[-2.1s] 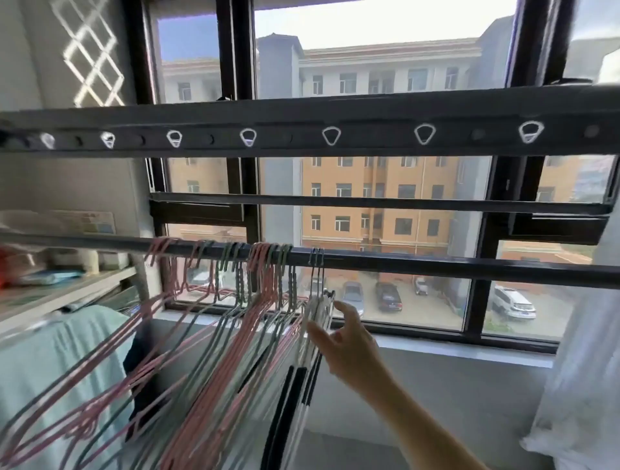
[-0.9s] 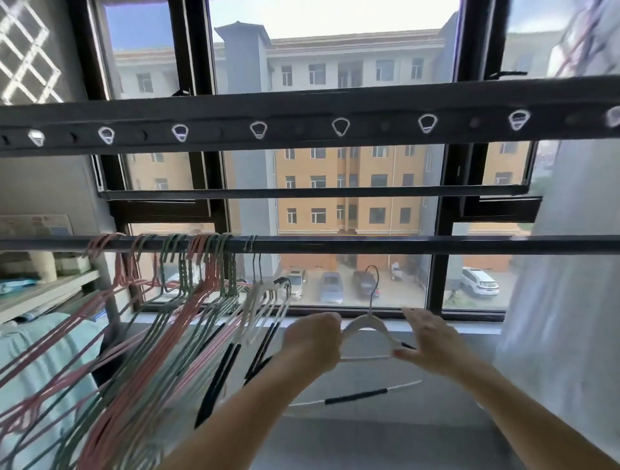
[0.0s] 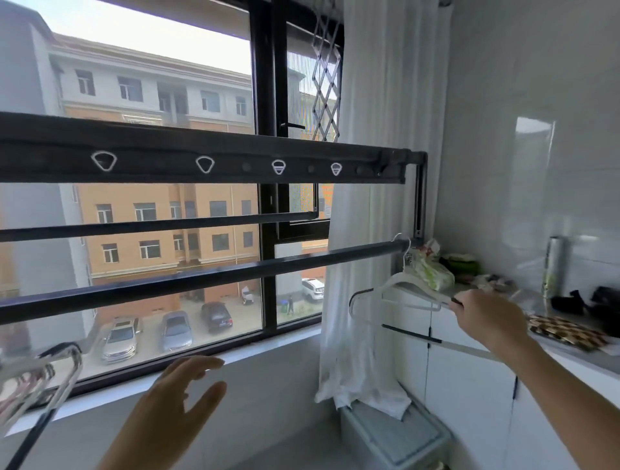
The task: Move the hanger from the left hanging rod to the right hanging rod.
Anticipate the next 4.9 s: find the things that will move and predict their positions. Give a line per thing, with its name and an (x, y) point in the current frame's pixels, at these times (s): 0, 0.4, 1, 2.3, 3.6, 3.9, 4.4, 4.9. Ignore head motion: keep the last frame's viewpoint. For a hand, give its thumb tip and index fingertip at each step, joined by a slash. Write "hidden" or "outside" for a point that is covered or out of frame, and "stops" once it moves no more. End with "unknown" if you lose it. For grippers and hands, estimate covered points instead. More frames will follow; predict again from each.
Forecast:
white hanger with black grips: (418, 312) (404, 310) hidden (365, 320) stops
white hanger with black grips: (24, 407) (24, 407) outside (244, 408) hidden hidden (362, 320) (362, 320)
white hanger with black grips: outside outside outside outside outside outside (172, 424) (303, 345)
left hand: (223, 395)/(230, 372) (179, 397)/(183, 378) outside (222, 376)/(228, 375) (5, 413)/outside outside (115, 412)/(132, 403) (164, 372)/(165, 340)
right hand: (458, 295)/(465, 311) (450, 307)/(456, 320) (291, 332)/(290, 305) (303, 381)/(302, 375) (330, 327)/(341, 315) (241, 360)/(246, 332) (250, 396)/(254, 361) (343, 334)/(354, 354)

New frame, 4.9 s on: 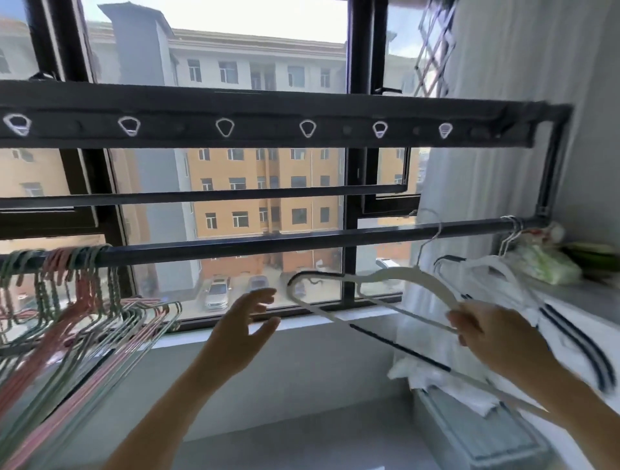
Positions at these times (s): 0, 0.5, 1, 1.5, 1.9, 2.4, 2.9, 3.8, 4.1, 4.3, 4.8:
white hanger with black grips: (407, 315) (494, 298) (496, 297) (496, 297) (496, 297) (496, 297) (496, 297) hidden hidden hidden hidden
green wire hanger: hidden hidden hidden hidden (176, 324) (329, 353) (481, 296) stops
green wire hanger: hidden hidden hidden hidden hidden hidden hidden hidden (95, 360) (95, 360) (161, 308)
left hand: (276, 319)/(277, 291) (258, 325)/(251, 287) unknown
right hand: (449, 312)/(462, 334) (521, 281)/(532, 293) unknown

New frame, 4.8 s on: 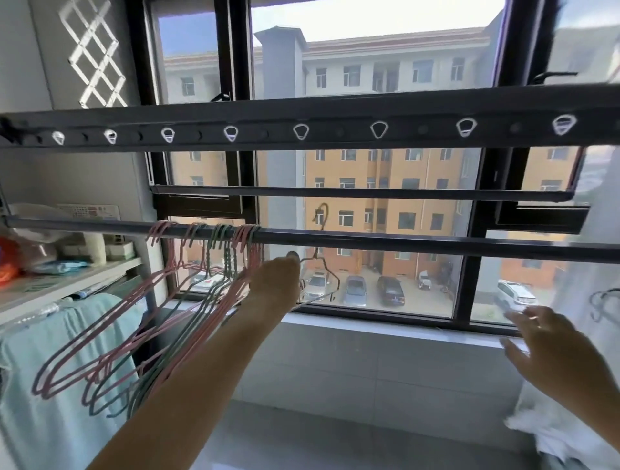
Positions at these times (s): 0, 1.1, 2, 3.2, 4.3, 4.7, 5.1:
green wire hanger: (295, 286) outside outside outside outside hidden hidden
green wire hanger: hidden hidden hidden (311, 310) outside outside outside
left hand: (285, 274)/(291, 267) (397, 315)/(402, 291) (341, 301)/(337, 280) (315, 295)/(328, 285) (401, 308)/(408, 281) (374, 309)/(380, 286) (300, 301)/(292, 287)
right hand: (516, 362)/(522, 333) outside unknown

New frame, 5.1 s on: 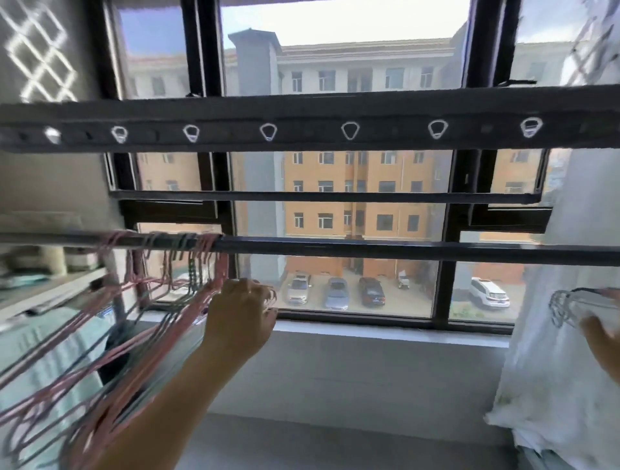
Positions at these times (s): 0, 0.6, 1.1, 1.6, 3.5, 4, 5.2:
pink wire hanger: (208, 329) (205, 323) (281, 315) (408, 371) hidden hidden outside
pink wire hanger: hidden hidden hidden hidden (189, 325) (226, 304) outside
left hand: (274, 313)/(266, 298) (195, 310)/(207, 294) (280, 289)/(291, 285) (371, 324)/(381, 320) (183, 327)/(189, 296) (224, 276)/(228, 272) (437, 315)/(433, 281)

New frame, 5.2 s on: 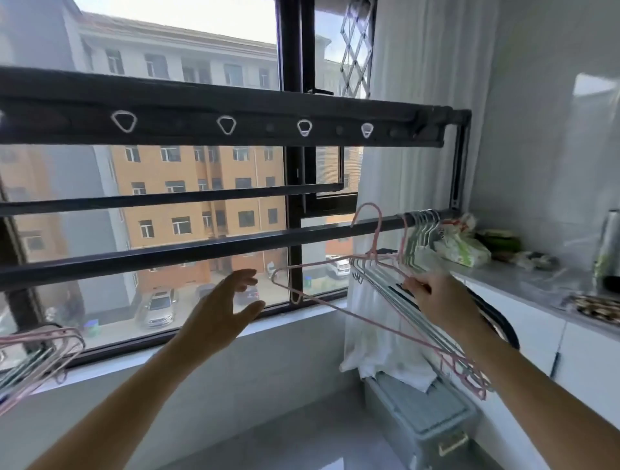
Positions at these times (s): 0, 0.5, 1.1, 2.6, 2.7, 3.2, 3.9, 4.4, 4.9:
pink wire hanger: (378, 296) (399, 294) hidden (400, 299) (400, 299) hidden hidden hidden hidden
pink wire hanger: hidden hidden outside (228, 367) (256, 364) (397, 291) (395, 296) hidden hidden
left hand: (262, 303)/(256, 271) (239, 305)/(234, 276) (77, 339)/(72, 323) (189, 348)/(197, 349) (209, 343)/(217, 342) (237, 319)/(245, 306) (168, 351)/(180, 340) outside outside
right hand: (405, 279)/(403, 284) (418, 276)/(418, 287) (307, 296)/(317, 283) (301, 338)/(302, 329) (323, 328)/(330, 338) (433, 278)/(441, 298) (414, 289)/(422, 285) (277, 303)/(285, 288) (246, 328)/(254, 309)

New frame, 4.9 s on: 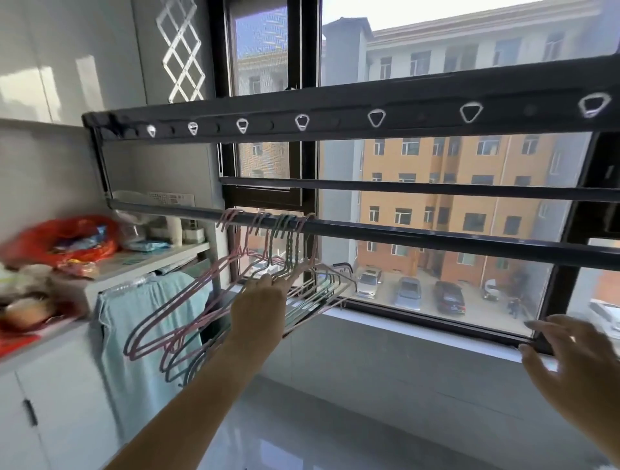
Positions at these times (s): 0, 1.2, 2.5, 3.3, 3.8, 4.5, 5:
pink wire hanger: (286, 296) (607, 388) hidden hidden outside stops
white hanger with black grips: hidden (296, 297) (296, 297) (311, 274) (415, 371) outside outside
left hand: (264, 322)/(280, 298) (462, 332)/(483, 319) (342, 295)/(339, 279) (290, 271)/(296, 269) (384, 339)/(389, 345) (491, 334)/(500, 313) (455, 314)/(468, 297)
right hand: (529, 350)/(537, 332) outside outside (535, 402)/(539, 356) (561, 414)/(564, 381) outside outside

